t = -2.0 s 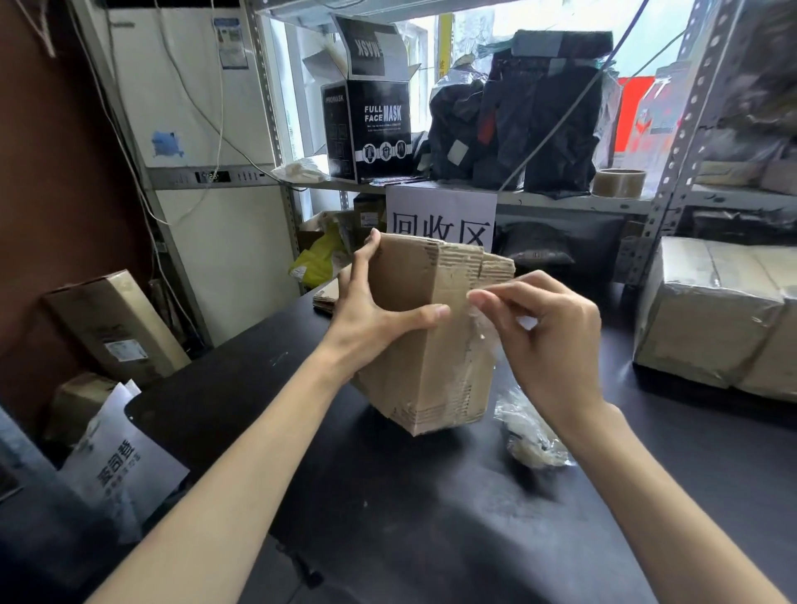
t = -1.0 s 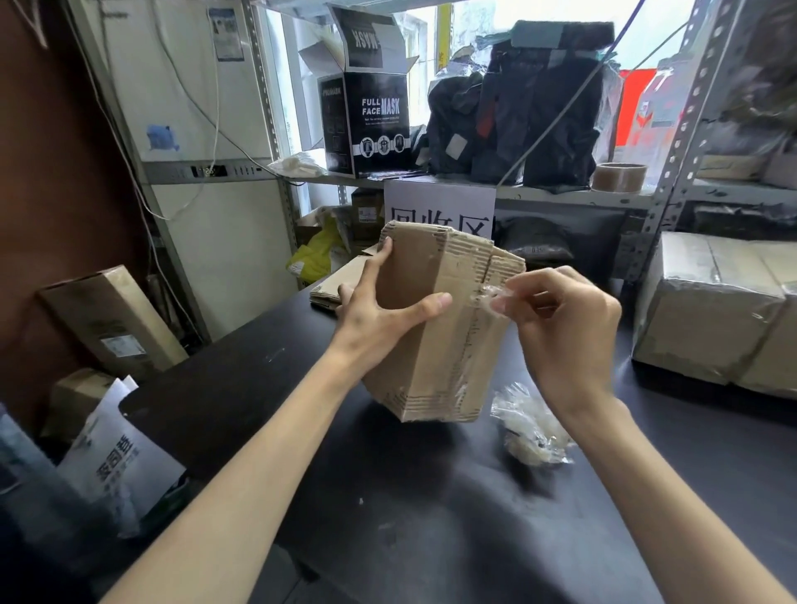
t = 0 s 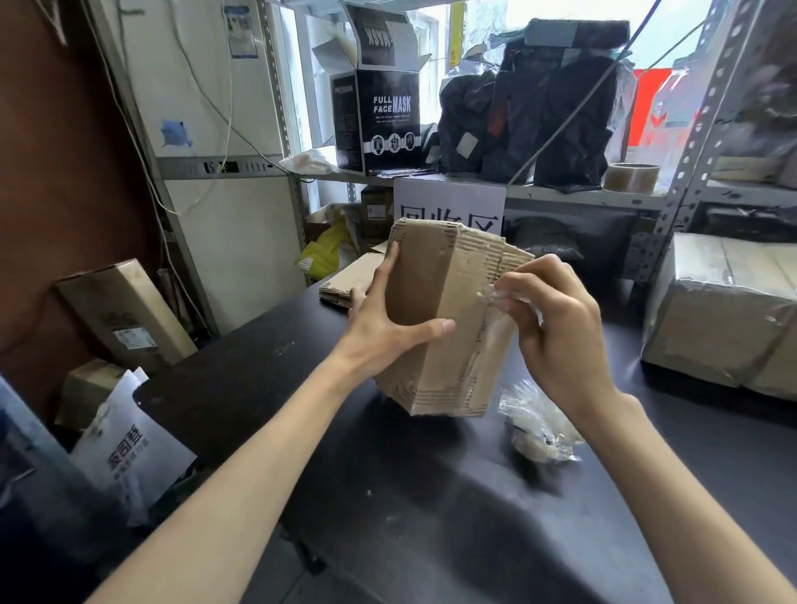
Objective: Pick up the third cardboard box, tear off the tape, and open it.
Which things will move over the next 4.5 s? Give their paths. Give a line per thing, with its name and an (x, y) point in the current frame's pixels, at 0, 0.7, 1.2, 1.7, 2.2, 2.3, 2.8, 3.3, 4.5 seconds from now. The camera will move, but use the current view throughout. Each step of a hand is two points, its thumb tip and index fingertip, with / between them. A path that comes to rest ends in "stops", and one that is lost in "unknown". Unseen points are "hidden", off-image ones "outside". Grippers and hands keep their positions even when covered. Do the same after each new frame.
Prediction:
worn brown cardboard box: (448, 318) (451, 319) (451, 314) (435, 303) (428, 290) (421, 284) (423, 298) (416, 290) (402, 288)
clear tape strip: (496, 299) (489, 317) (479, 315) (450, 315) (455, 341) (449, 325) (438, 317) (442, 344) (472, 339)
left hand: (459, 324)/(399, 242) (460, 328)/(412, 244) (456, 316)/(405, 244) (440, 305)/(386, 249) (428, 309)/(375, 252) (416, 295)/(387, 260) (418, 314)/(401, 272) (413, 305)/(384, 268) (432, 279)/(349, 269)
right hand: (508, 295)/(494, 289) (505, 304)/(523, 293) (483, 327)/(484, 308) (461, 331)/(464, 322) (486, 341)/(458, 338) (466, 324)/(453, 310) (463, 318)/(448, 305) (458, 325)/(447, 318) (444, 348)/(442, 332)

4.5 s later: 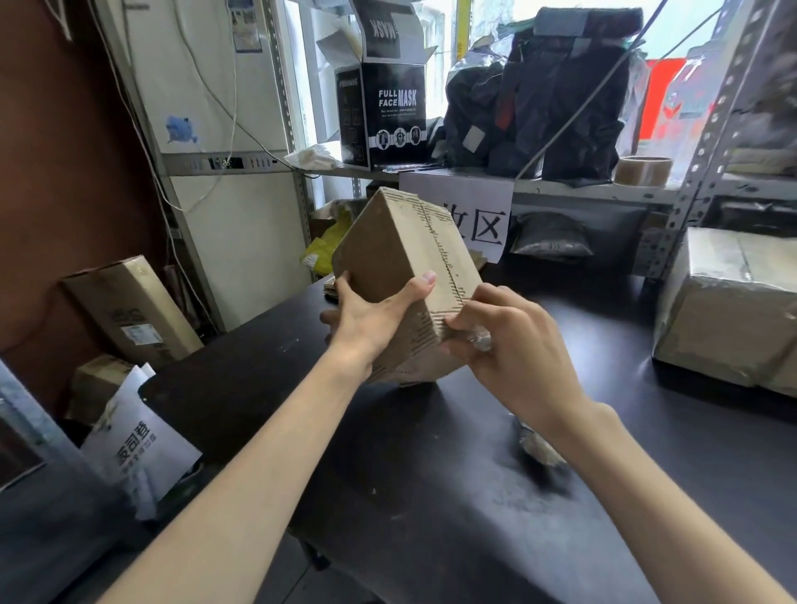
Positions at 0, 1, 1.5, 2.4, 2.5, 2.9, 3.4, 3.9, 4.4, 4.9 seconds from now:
worn brown cardboard box: (407, 284) (405, 285) (419, 280) (424, 281) (420, 280) (398, 295) (404, 310) (411, 320) stops
clear tape strip: (479, 336) (484, 336) (487, 331) (505, 324) (500, 331) (474, 319) (463, 302) (456, 314) (504, 329) (480, 312)
left hand: (438, 275)/(353, 265) (438, 272)/(351, 264) (459, 278)/(365, 257) (469, 265)/(366, 261) (466, 256)/(363, 261) (406, 256)/(360, 289) (413, 274)/(365, 238) (444, 297)/(397, 256) (456, 301)/(406, 254) (442, 304)/(395, 259)
right hand: (450, 345)/(448, 329) (434, 335)/(436, 318) (451, 344)/(462, 341) (464, 334)/(479, 326) (463, 341)/(476, 337) (485, 326)/(499, 324) (463, 322)/(472, 277) (450, 316)/(472, 297) (518, 313)/(526, 311) (459, 330)/(473, 304)

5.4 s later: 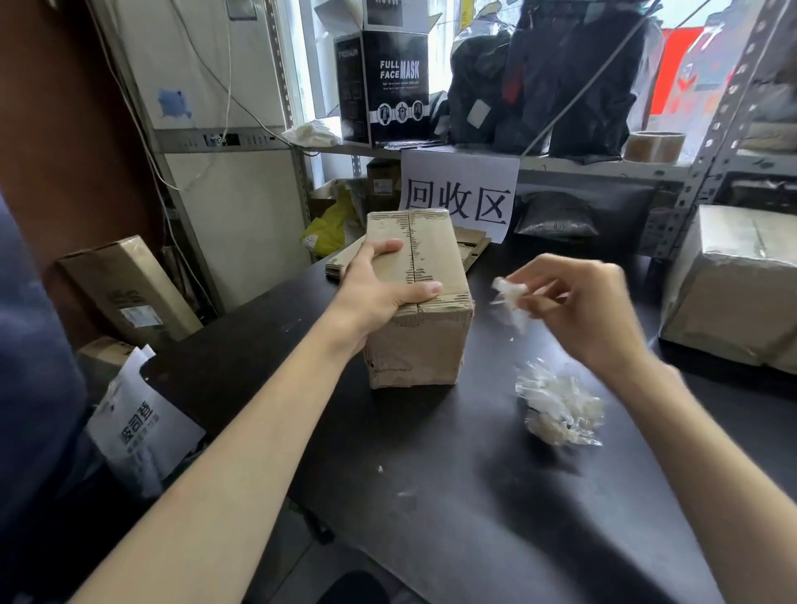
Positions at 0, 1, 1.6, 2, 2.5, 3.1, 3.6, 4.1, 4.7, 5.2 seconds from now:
worn brown cardboard box: (417, 299) (419, 301) (430, 285) (431, 244) (435, 236) (434, 207) (417, 220) (421, 195) (402, 173) (444, 195)
clear tape strip: (511, 300) (542, 377) hidden hidden hidden hidden hidden hidden hidden hidden
left hand: (441, 286)/(402, 242) (446, 287)/(403, 241) (432, 301)/(405, 254) (386, 257)/(389, 256) (392, 207)/(426, 172) (441, 200)/(376, 213) (415, 249)/(342, 205) (335, 221)/(360, 175) (285, 167)/(321, 181) (385, 248)/(367, 161)
right hand: (523, 303)/(507, 285) (552, 347)/(541, 355) (410, 337)/(479, 270) (510, 346)/(485, 297) (468, 205)/(533, 146) (478, 216)/(516, 169) (490, 232)/(498, 188) (526, 220)/(514, 160) (528, 179)/(517, 191) (466, 236)/(499, 229)

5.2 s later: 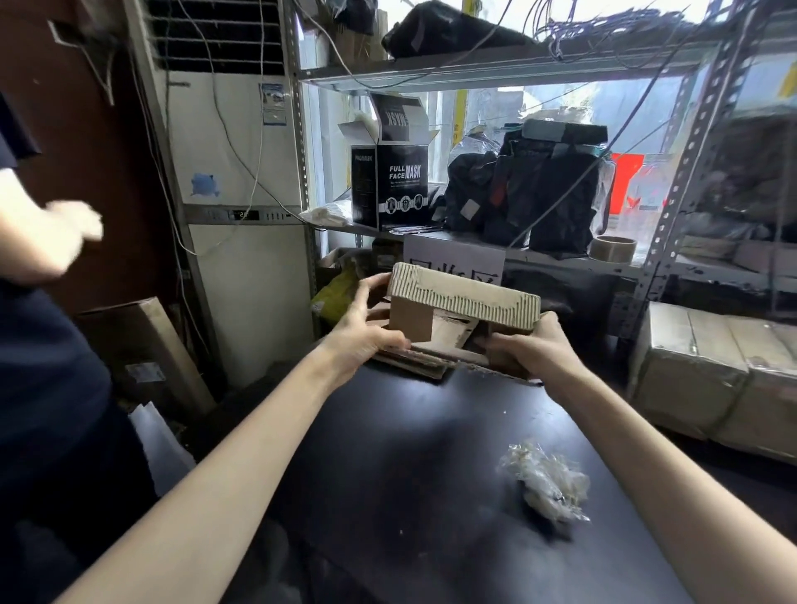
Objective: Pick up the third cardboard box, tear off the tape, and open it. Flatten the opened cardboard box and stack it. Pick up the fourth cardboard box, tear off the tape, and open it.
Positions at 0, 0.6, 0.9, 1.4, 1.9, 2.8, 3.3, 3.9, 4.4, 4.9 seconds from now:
worn brown cardboard box: (461, 318) (434, 335) (440, 322) (449, 327) (429, 339) (406, 288) (409, 307) (385, 337) stops
taped brown cardboard box: (685, 370) (685, 370) (685, 370) (685, 370) (685, 370) (685, 370) (685, 370) (674, 361) (630, 353) (456, 309)
left hand: (413, 349)/(397, 278) (428, 341)/(372, 308) (377, 326)/(386, 279) (447, 347)/(452, 323) (396, 331)/(377, 302) (363, 334)/(344, 322) (375, 336)/(363, 322) (550, 355)/(547, 340) (560, 360)/(552, 346) (480, 296)/(466, 297)
right hand: (474, 341)/(496, 329) (495, 345)/(482, 336) (506, 297)/(485, 308) (535, 260)/(486, 272) (475, 311)/(477, 293) (436, 324)/(450, 311) (460, 343)/(479, 337) (631, 361)/(681, 345) (617, 385)/(688, 344) (472, 377)/(516, 325)

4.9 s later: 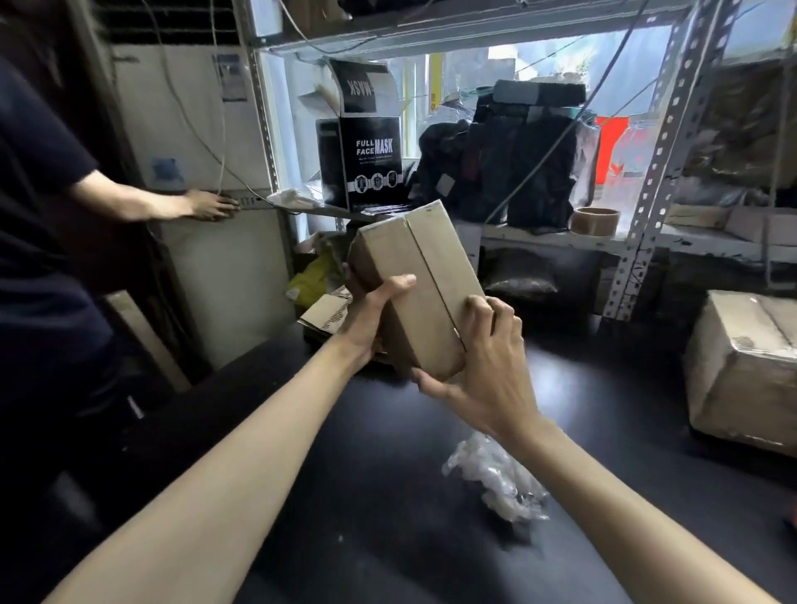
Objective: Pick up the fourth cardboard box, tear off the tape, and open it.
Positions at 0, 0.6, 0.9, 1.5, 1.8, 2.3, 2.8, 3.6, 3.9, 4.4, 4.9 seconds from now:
taped brown cardboard box: (420, 293) (365, 346) (377, 339) (407, 341) (415, 341) (413, 341) (410, 338) (467, 330) (515, 345) (525, 306) (525, 343)
left hand: (418, 279)/(415, 280) (362, 374)/(294, 277) (389, 380)/(339, 257) (404, 408)/(384, 267) (414, 409)/(413, 269) (410, 408)/(403, 270) (407, 397)/(399, 267) (469, 385)/(429, 264) (521, 405)/(479, 273) (545, 358)/(483, 243) (533, 399)/(489, 277)
right hand: (411, 370)/(466, 310) (370, 357)/(375, 319) (393, 358)/(368, 318) (385, 371)/(384, 356) (399, 374)/(411, 366) (419, 361)/(419, 353) (421, 356)/(409, 357) (499, 358)/(490, 352) (548, 376)/(533, 372) (536, 351)/(567, 276) (591, 379)/(583, 374)

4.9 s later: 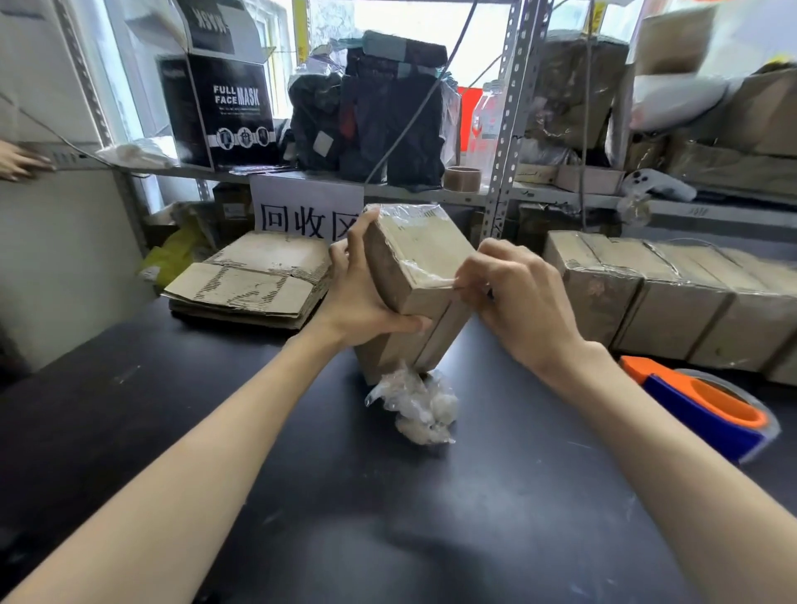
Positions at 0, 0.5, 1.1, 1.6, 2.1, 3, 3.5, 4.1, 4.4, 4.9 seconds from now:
taped brown cardboard box: (413, 290) (406, 298) (395, 301) (401, 302) (419, 297) (395, 306) (385, 312) (388, 311) (389, 304) (393, 304)
clear tape strip: (430, 276) (417, 284) (401, 296) (436, 298) (461, 301) (457, 253) (418, 280) (425, 242) (427, 260) (453, 275)
left hand: (425, 323)/(375, 212) (429, 331)/(366, 221) (424, 324)/(356, 224) (431, 321)/(352, 224) (427, 338)/(373, 226) (412, 314)/(340, 218) (405, 303)/(327, 220) (410, 316)/(329, 217) (406, 302)/(319, 221) (416, 300)/(326, 222)
right hand: (470, 292)/(465, 287) (410, 274)/(445, 277) (420, 303)/(411, 298) (445, 308)/(435, 318) (457, 238)/(487, 239) (434, 262)/(450, 221) (446, 298)/(444, 297) (444, 270)/(448, 261) (440, 261)/(429, 259) (462, 275)/(474, 268)

